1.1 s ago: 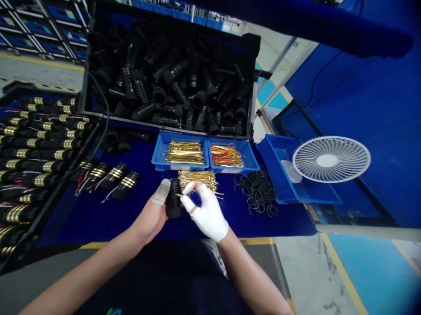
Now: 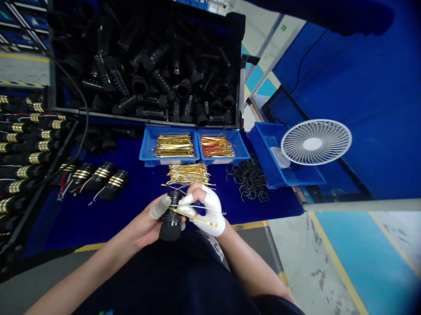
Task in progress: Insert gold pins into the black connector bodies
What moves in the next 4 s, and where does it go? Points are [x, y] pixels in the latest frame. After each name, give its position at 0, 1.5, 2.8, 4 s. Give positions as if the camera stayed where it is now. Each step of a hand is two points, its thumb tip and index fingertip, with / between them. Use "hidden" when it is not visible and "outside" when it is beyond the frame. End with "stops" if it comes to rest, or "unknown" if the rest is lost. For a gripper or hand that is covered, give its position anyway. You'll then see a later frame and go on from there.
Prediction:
black ribbed connector body: [172, 216] [179, 206] [138, 184] [153, 191]
gold pin with white wire: [194, 218] [164, 235] [148, 175] [171, 171]
gold pin with black wire: hidden hidden [185, 124] [175, 178]
left hand: [172, 197]/[184, 203] [179, 202]/[180, 204] [131, 170]/[145, 170] [148, 178]/[160, 174]
right hand: [180, 207]/[184, 207] [203, 207]/[189, 214] [187, 104]/[186, 106] [185, 174]/[185, 170]

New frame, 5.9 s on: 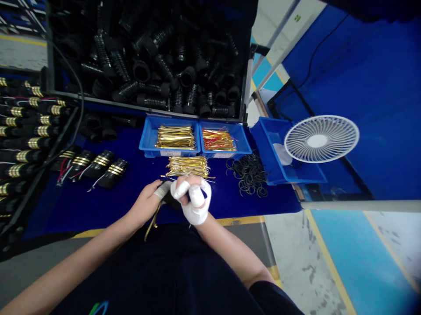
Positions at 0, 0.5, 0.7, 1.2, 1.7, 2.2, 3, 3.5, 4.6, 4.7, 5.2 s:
black ribbed connector body: [171, 196] [158, 195] [150, 191] [150, 181] [148, 181] [145, 180] [147, 179] [148, 182] [165, 191] [172, 190] [162, 193]
gold pin with white wire: [151, 224] [131, 182] [132, 173] [162, 172] [159, 173] [158, 171] [164, 165] [169, 160] [173, 189] [146, 199] [136, 214]
gold pin with black wire: [156, 219] [135, 190] [135, 181] [163, 176] [161, 177] [160, 174] [166, 170] [172, 167] [174, 194] [152, 204] [138, 219]
gold pin with red wire: hidden hidden hidden hidden [214, 137] [235, 124] [166, 177] [174, 171] [174, 201] [157, 205] [140, 220]
left hand: [172, 190]/[170, 194] [154, 175]/[161, 176] [147, 166]/[161, 178] [148, 165]/[159, 167] [145, 168]/[154, 167] [142, 166]/[151, 167] [165, 184]/[156, 169] [144, 169]/[157, 165] [161, 176]/[170, 167] [165, 183]/[166, 166] [165, 184]/[167, 182]
right hand: [189, 189]/[178, 199] [218, 144]/[210, 143] [211, 145]/[209, 144] [212, 144]/[209, 143] [215, 134]/[212, 134] [252, 110]/[252, 111] [160, 187]/[168, 190] [187, 167]/[187, 162] [172, 186]/[174, 189] [179, 180]/[182, 185] [177, 209]/[179, 212]

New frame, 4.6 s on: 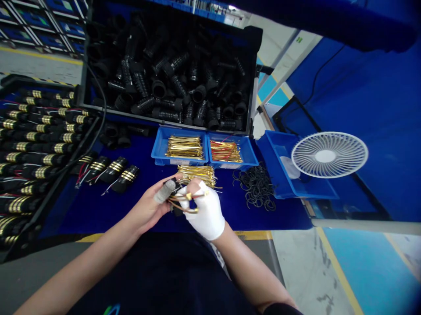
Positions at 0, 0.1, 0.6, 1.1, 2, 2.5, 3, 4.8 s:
black ribbed connector body: [176, 198] [183, 198] [173, 200] [180, 206] [179, 198] [177, 198] [182, 178] [189, 165]
gold pin with white wire: [184, 197] [158, 205] [148, 219] [158, 236] [168, 222] [165, 218] [197, 168] hidden
gold pin with black wire: [184, 201] [164, 210] [149, 224] [162, 232] [170, 221] [167, 222] [202, 172] hidden
gold pin with red wire: [184, 208] [169, 212] [152, 225] [168, 227] [173, 217] [172, 216] [199, 178] hidden
left hand: [174, 184]/[181, 175] [178, 190]/[177, 174] [176, 192]/[177, 189] [190, 206]/[186, 198] [186, 194]/[185, 194] [183, 190]/[181, 193] [196, 189]/[179, 168] [195, 153]/[191, 150]
right hand: [183, 194]/[185, 197] [190, 188]/[192, 193] [187, 217]/[189, 220] [202, 178]/[194, 187] [222, 186]/[204, 201] [185, 195]/[182, 193] [198, 183]/[198, 174] [191, 177]/[191, 168]

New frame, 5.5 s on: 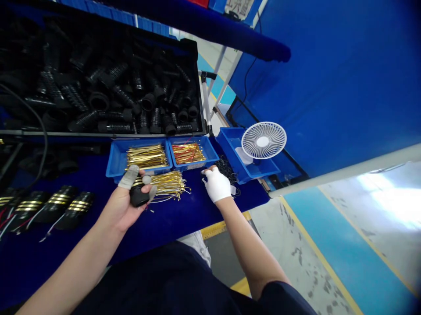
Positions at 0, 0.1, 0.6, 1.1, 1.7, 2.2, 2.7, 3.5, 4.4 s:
black ribbed connector body: [139, 191] [152, 190] [163, 193] [164, 193] [159, 197] [161, 193] [162, 192] [170, 198] [164, 202]
black ring clip: hidden [204, 178] [191, 177] [177, 188] [180, 183] [173, 193] [175, 194] hidden hidden
left hand: [138, 168]/[144, 172] [150, 174]/[157, 174] [173, 190]/[171, 177] [176, 195]/[171, 176] [167, 189]/[170, 178] [174, 198]/[167, 173] [173, 198]/[166, 172] [169, 197]/[166, 173] [162, 191]/[175, 189]
right hand: [205, 180]/[201, 175] [206, 180]/[203, 176] [197, 180]/[195, 180] [184, 190]/[183, 188] [188, 185]/[185, 185] [185, 198]/[177, 194] [184, 201]/[175, 196] [163, 210]/[164, 187] [204, 187]/[199, 183]

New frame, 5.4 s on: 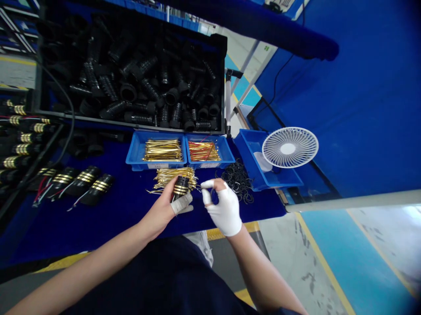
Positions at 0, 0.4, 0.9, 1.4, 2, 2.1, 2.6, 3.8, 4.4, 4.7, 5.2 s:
black ribbed connector body: [180, 192] [179, 191] [178, 208] [163, 211] [104, 191] [93, 187] stops
black ring clip: [198, 187] [187, 190] hidden hidden hidden hidden hidden hidden hidden hidden hidden
black ribbed connector body: hidden hidden hidden hidden hidden hidden [37, 130] [145, 194] [138, 195] [152, 207] [168, 212]
gold pin with white wire: hidden hidden hidden hidden [160, 175] [160, 173] [202, 161] [156, 190] [165, 186] [175, 203] [180, 213]
left hand: [189, 196]/[182, 175] [188, 197]/[182, 174] [176, 189]/[188, 186] unknown
right hand: [209, 190]/[204, 186] [192, 198]/[191, 188] [173, 214]/[174, 196] [165, 213]/[162, 197] [146, 192]/[148, 190] [147, 187]/[147, 187] [217, 156]/[218, 156] [157, 190]/[159, 198] [179, 194]/[174, 190] [175, 207]/[178, 182] [175, 203]/[177, 207]

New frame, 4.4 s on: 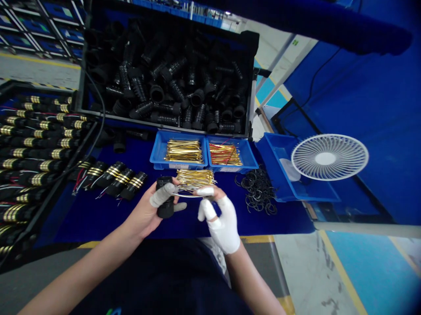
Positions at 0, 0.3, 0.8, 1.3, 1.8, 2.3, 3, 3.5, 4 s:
black ribbed connector body: [165, 197] [176, 210] [191, 216] [193, 221] [184, 209] [183, 208] [164, 195] [147, 190] [143, 183]
gold pin with white wire: [191, 190] [199, 209] [204, 220] [165, 246] [166, 236] [166, 231] [149, 173] [159, 180] [154, 173]
gold pin with black wire: hidden hidden hidden hidden hidden hidden [178, 148] [183, 139] [181, 164]
left hand: [173, 184]/[176, 183] [179, 189]/[188, 198] [188, 200]/[199, 199] [197, 213]/[198, 217] [188, 205]/[187, 207] [185, 197]/[189, 203] [160, 181]/[166, 184] [141, 171]/[153, 178] [136, 168]/[149, 169]
right hand: [204, 200]/[199, 195] [200, 213]/[204, 188] [199, 208]/[202, 213] [201, 205]/[203, 211] [247, 202]/[225, 221] [218, 197]/[198, 206] [180, 150]/[174, 147] [182, 133]/[181, 134] [184, 148]/[184, 148]

